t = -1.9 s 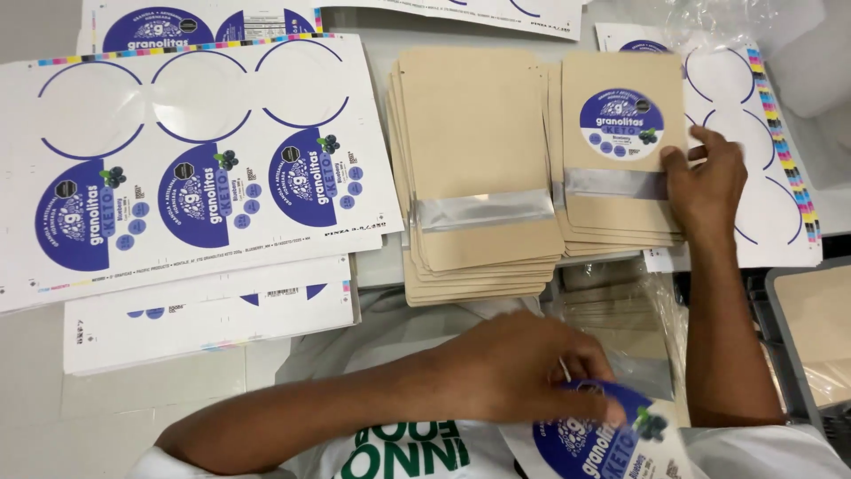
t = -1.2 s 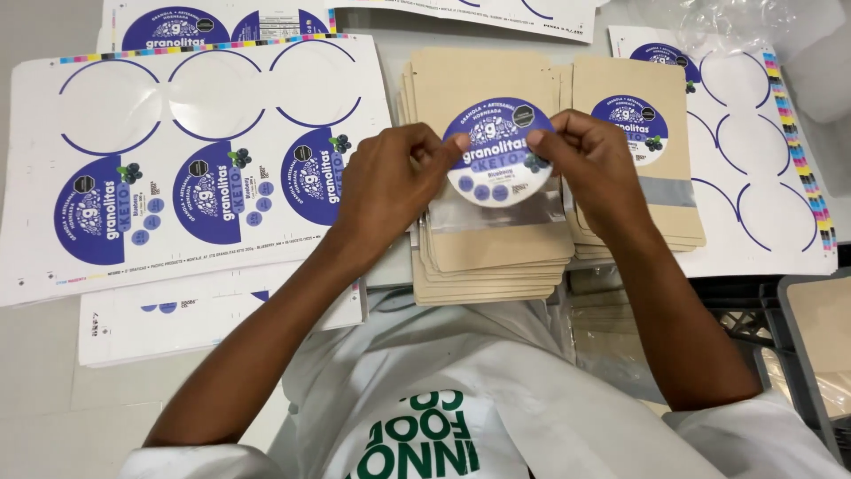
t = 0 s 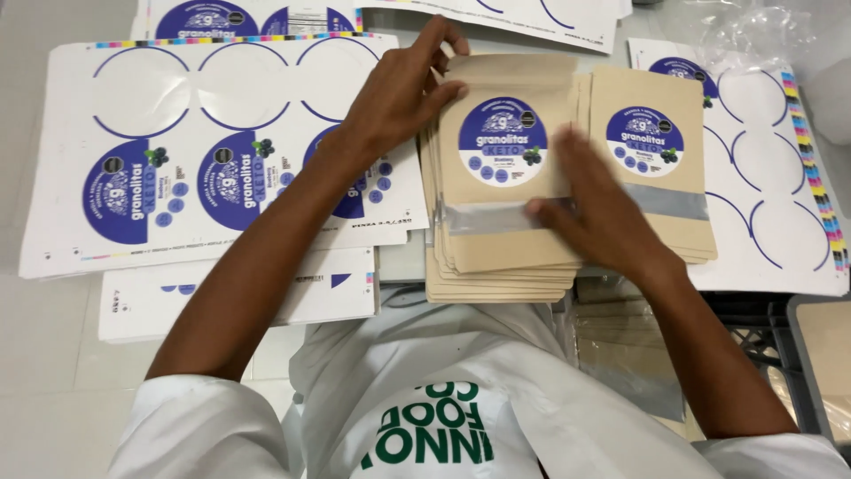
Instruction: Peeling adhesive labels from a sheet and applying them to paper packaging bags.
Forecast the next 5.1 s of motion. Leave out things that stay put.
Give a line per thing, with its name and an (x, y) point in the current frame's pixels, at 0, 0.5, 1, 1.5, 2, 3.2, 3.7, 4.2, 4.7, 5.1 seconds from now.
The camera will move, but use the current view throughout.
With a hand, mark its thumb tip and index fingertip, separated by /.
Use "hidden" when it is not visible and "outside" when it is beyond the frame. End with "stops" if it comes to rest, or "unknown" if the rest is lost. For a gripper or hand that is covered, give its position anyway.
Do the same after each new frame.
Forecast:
kraft paper pouch: (508, 162) (645, 167) (630, 177) stops
white label backing sheet: (226, 149) (226, 149) (217, 151) (336, 148) (399, 133) (468, 132) (459, 103) (506, 44) outside (497, 7)
round blue granolitas label: (503, 141) (641, 147) (641, 157) stops
round blue granolitas label: (348, 180) (348, 180) (341, 176) (420, 164) (610, 434) stops
round blue granolitas label: (247, 178) (247, 178) (237, 182) (332, 186) (405, 171) (449, 438) (426, 429) stops
round blue granolitas label: (137, 190) (137, 190) (128, 195) (228, 192) (305, 198) (382, 184) (395, 157) (355, 37) (361, 43) (505, 143)
left hand: (469, 90)/(459, 54) (416, 121)/(375, 86) (388, 90)/(351, 80) (429, 182)/(435, 174) (513, 306)/(499, 276) outside (421, 196)/(415, 166) (293, 11)/(317, 10) (338, 59)/(352, 73) (477, 158)/(443, 90)
right hand: (529, 203)/(561, 131) (693, 163)/(722, 144) (379, 190)/(385, 198) (465, 194)/(450, 184) (547, 177)/(538, 170) (538, 162)/(532, 160) (441, 188)/(436, 168) (529, 77)/(533, 82) outside/(491, 5) (538, 119)/(533, 154)

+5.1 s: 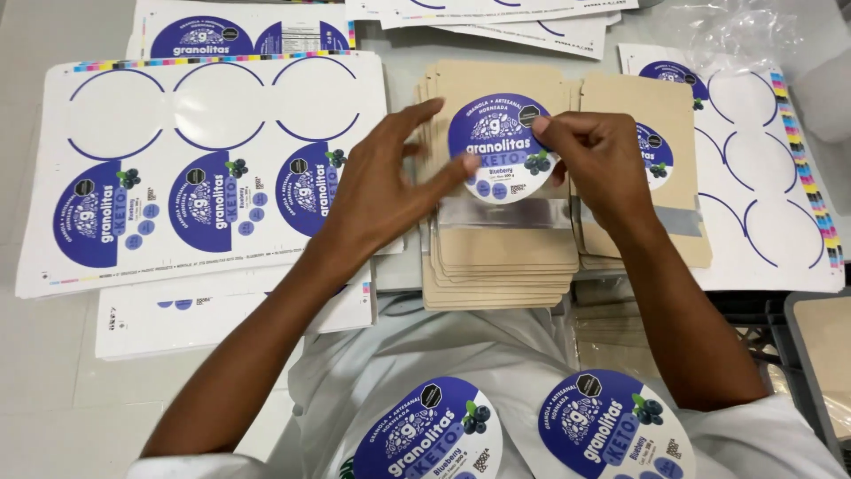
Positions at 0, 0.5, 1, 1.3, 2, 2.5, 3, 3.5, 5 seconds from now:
kraft paper pouch: (503, 193) (503, 193) (503, 193) (507, 155) (633, 167) (643, 167) (643, 167) (643, 167) hidden
round blue granolitas label: (614, 428) (614, 428) (614, 428) (614, 428) (614, 428) (614, 428) (614, 428) (614, 428) (510, 149)
round blue granolitas label: (428, 432) (428, 432) (428, 432) (428, 432) (423, 382) (503, 144) (494, 140) (633, 143) (633, 143)
round blue granolitas label: (501, 148) (505, 144) (500, 139) (503, 139) (625, 149) (632, 147) (632, 147) (632, 147) hidden
left hand: (474, 162)/(439, 97) (470, 122)/(458, 133) (456, 102)/(440, 68) (463, 72)/(466, 43) (413, 321)/(427, 320) (481, 146)/(447, 151) (458, 135)/(448, 139) (453, 102)/(436, 61) (478, 131)/(458, 159)
right hand: (534, 122)/(530, 157) (540, 119)/(545, 138) (465, 200)/(451, 145) (537, 193)/(567, 127) (658, 140)/(681, 120) (538, 138)/(540, 152) (526, 130)/(538, 143) (466, 233)/(454, 173) (538, 129)/(540, 155)

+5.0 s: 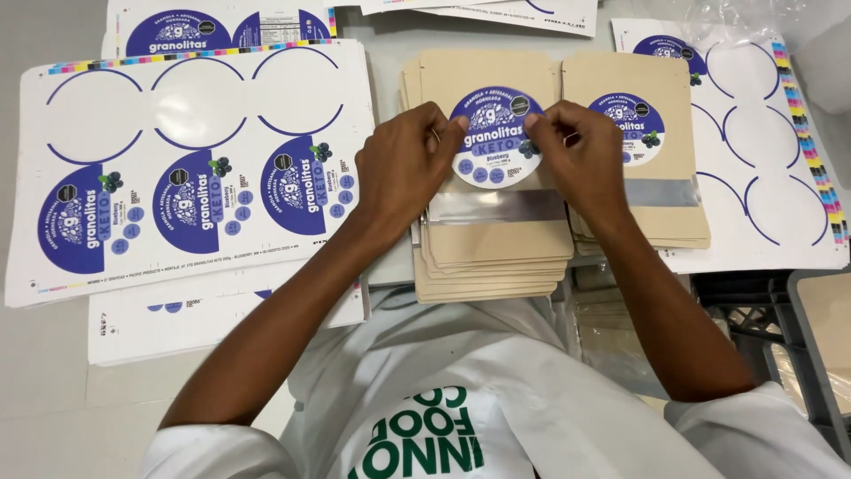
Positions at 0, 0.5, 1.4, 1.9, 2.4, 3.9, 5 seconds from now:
kraft paper pouch: (492, 162) (492, 162) (494, 182) (627, 135) (636, 167) stops
white label backing sheet: (197, 170) (197, 170) (197, 170) (197, 170) hidden (424, 147) (455, 126)
round blue granolitas label: (496, 137) (489, 135) (480, 167) (619, 115) (629, 138) stops
round blue granolitas label: (308, 184) (308, 184) (308, 184) (308, 184) hidden (614, 421) (614, 421)
round blue granolitas label: (203, 201) (203, 201) (203, 201) (203, 201) hidden (426, 168) (353, 113)
round blue granolitas label: (92, 217) (92, 217) (92, 217) (92, 217) hidden (331, 213) (363, 228)
left hand: (464, 119)/(446, 149) (461, 117)/(444, 121) (431, 74)/(415, 64) (373, 79)/(325, 3) unknown
right hand: (528, 114)/(531, 141) (523, 119)/(531, 136) (583, 139)/(583, 127) (675, 135)/(688, 110) (502, 164)/(498, 130) (583, 141)/(545, 129) (528, 180)/(520, 158)

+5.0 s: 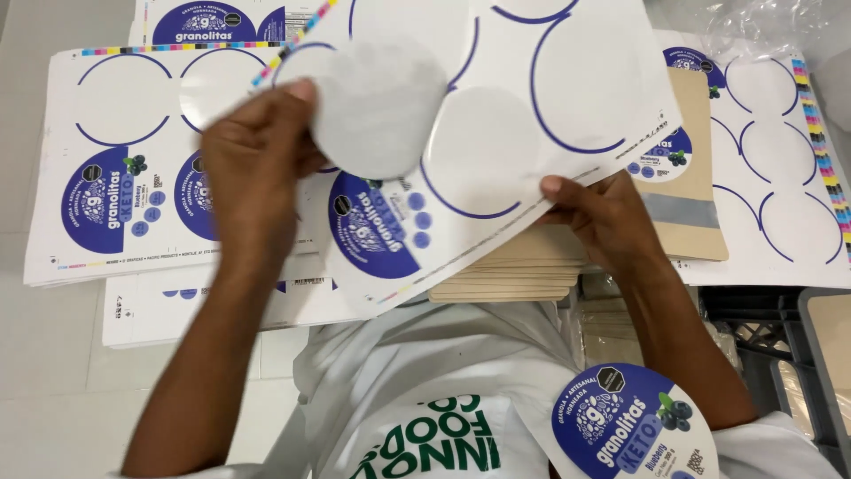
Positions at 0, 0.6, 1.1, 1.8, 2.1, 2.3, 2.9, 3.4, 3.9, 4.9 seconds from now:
white label backing sheet: (479, 126) (473, 135) (537, 72) (454, 26) (461, 19) (471, 10) stops
round blue granolitas label: (376, 109) (441, 430) (441, 430) (441, 430) (441, 430) (441, 430) (441, 430) (441, 430) (441, 430) (456, 302)
round blue granolitas label: (380, 224) (408, 192) (439, 94) (230, 22) (339, 3) (426, 72) (517, 152) (507, 138) (653, 139) (653, 139)
left hand: (317, 99)/(331, 115) (439, 233)/(423, 197) (409, 101)/(422, 101) outside/(195, 9) (327, 54)/(309, 7) (403, 129)/(402, 61) (483, 119)/(470, 143) (484, 111)/(461, 102) (468, 91)/(453, 54) (455, 252)/(468, 245)
right hand: (544, 184)/(536, 162) (479, 212)/(476, 198) (505, 146)/(503, 143) (525, 11)/(525, 8) unknown

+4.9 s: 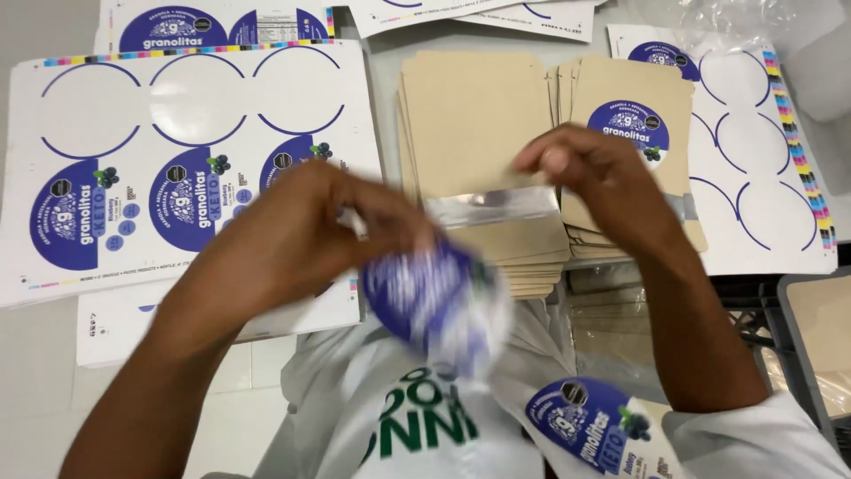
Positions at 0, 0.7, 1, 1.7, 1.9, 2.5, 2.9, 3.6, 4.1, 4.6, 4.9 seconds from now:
kraft paper pouch: (484, 153) (484, 153) (484, 153) (482, 148) (514, 130) (631, 147) (631, 147) (631, 147) (631, 147) hidden hidden
kraft paper pouch: hidden hidden hidden hidden hidden (483, 150) (483, 150) (483, 150) (483, 150) (647, 128) (618, 162)
round blue granolitas label: (601, 430) (601, 430) (601, 430) (601, 430) (601, 430) (566, 271) (505, 149) (485, 138) (484, 138) (642, 106) (605, 142)
round blue granolitas label: (436, 303) (484, 139) (478, 136) (476, 135) (507, 119) (626, 132) (626, 132) (626, 132) (626, 132) hidden hidden
round blue granolitas label: (299, 157) (299, 157) (299, 157) (299, 157) (299, 157) (299, 157) (299, 157) (299, 157) (299, 157) (299, 157) (301, 198)
left hand: (431, 253)/(445, 245) (444, 114)/(429, 134) (445, 114)/(428, 119) (429, 78)/(417, 52) (449, 68)/(422, 27) (555, 218)/(571, 213) (480, 139)/(447, 139) (460, 118)/(433, 108) (440, 87)/(429, 58) (385, 139)/(330, 87) (374, 138)/(321, 97)
right hand: (555, 150)/(525, 164) (515, 126)/(524, 138) (510, 125)/(520, 140) (498, 204)/(496, 156) (573, 151)/(577, 147) (633, 152)/(620, 168) (519, 143)/(524, 159) (512, 131)/(543, 152) (477, 230)/(462, 175) (691, 127)/(698, 115) (598, 122)/(599, 115)

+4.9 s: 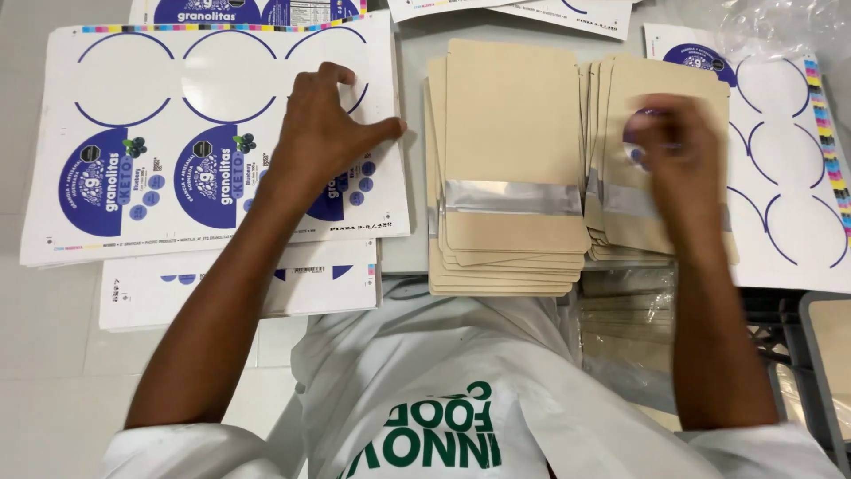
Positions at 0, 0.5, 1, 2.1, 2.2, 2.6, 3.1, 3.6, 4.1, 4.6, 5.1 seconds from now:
white label backing sheet: (219, 137) (267, 145) (313, 173) (441, 140) (442, 140) (455, 140) (464, 137) (497, 108) (480, 111) (510, 72) (461, 25)
round blue granolitas label: (339, 180) (361, 127) (387, 167) (624, 424) stops
round blue granolitas label: (223, 174) (259, 167) (313, 228) (441, 174) (442, 174) (449, 175) (450, 171) (467, 419) (434, 426) stops
round blue granolitas label: (113, 181) (155, 192) (193, 233) (344, 218) (346, 218) (351, 217) (352, 211) (414, 186) (401, 180) (427, 121) (343, 11)
left hand: (403, 127)/(353, 84) (429, 182)/(409, 124) (354, 146)/(362, 149) (467, 209)/(460, 187) (467, 212)/(460, 189) (469, 214)/(463, 195) (463, 209)/(458, 201) (404, 354)/(372, 371) (434, 265)/(434, 190) (433, 175)/(436, 155) outside/(281, 44)
right hand: (632, 125)/(633, 118) (436, 173)/(414, 159) (472, 204)/(448, 199) (472, 206)/(473, 180) (473, 206)/(473, 183) (478, 205)/(469, 186) (486, 208)/(474, 188) (564, 175)/(564, 174) (495, 189)/(488, 181) (458, 165)/(449, 158) (530, 12)/(533, 22)

